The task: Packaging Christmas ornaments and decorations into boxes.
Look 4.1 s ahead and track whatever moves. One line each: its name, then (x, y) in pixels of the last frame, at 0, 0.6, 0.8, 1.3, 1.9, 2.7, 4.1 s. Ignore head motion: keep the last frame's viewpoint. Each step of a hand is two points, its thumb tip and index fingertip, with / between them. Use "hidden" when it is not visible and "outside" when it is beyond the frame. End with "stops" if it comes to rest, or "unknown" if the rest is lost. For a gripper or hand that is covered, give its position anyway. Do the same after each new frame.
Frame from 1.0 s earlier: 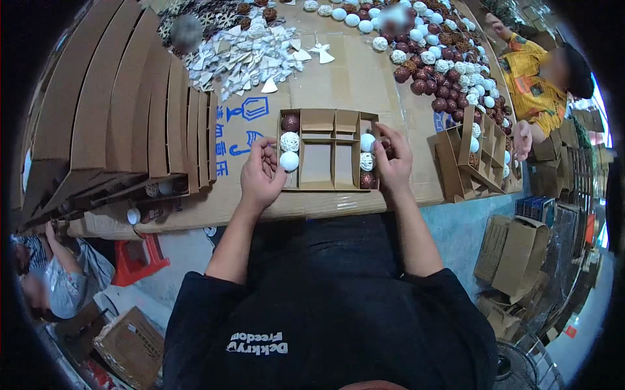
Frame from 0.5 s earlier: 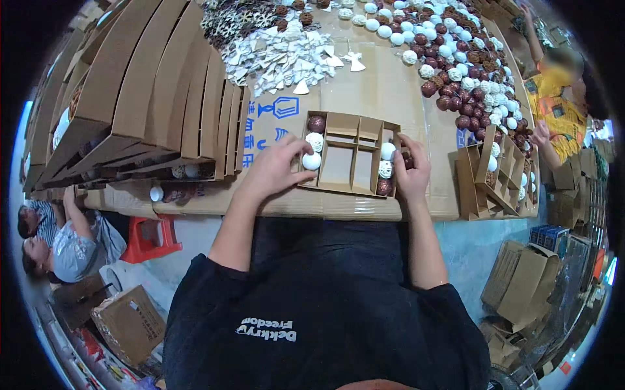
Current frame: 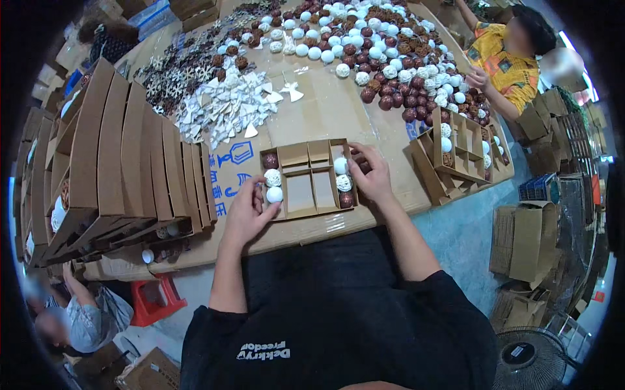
cardboard box with dividers: (309, 179) (307, 179) (307, 179) (307, 179) (307, 179) (320, 168) (301, 181)
brown rattan ball: hidden (368, 80) (346, 128) (343, 142) (333, 148) (325, 154) (325, 154)
left hand: (271, 204)/(262, 185) (257, 195)/(252, 186) (259, 199)/(254, 188) (259, 200)/(253, 187) (263, 202)/(255, 188) (278, 200)/(265, 186) (244, 193)/(242, 186)
right hand: (352, 157)/(352, 143) (375, 83)/(378, 78) (366, 128)/(363, 119) (357, 143)/(356, 139) (343, 151)/(346, 143) (400, 48)/(406, 43) (287, 203)/(281, 191)

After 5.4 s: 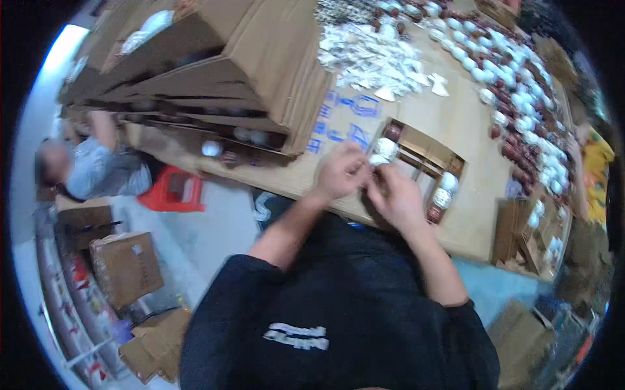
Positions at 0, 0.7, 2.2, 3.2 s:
left hand: (368, 161)/(368, 156) (379, 189)/(374, 169) (359, 179)/(362, 169) (364, 145)/(360, 132)
right hand: (374, 180)/(380, 170) (382, 173)/(385, 169) (454, 182)/(457, 172) (444, 123)/(456, 114)

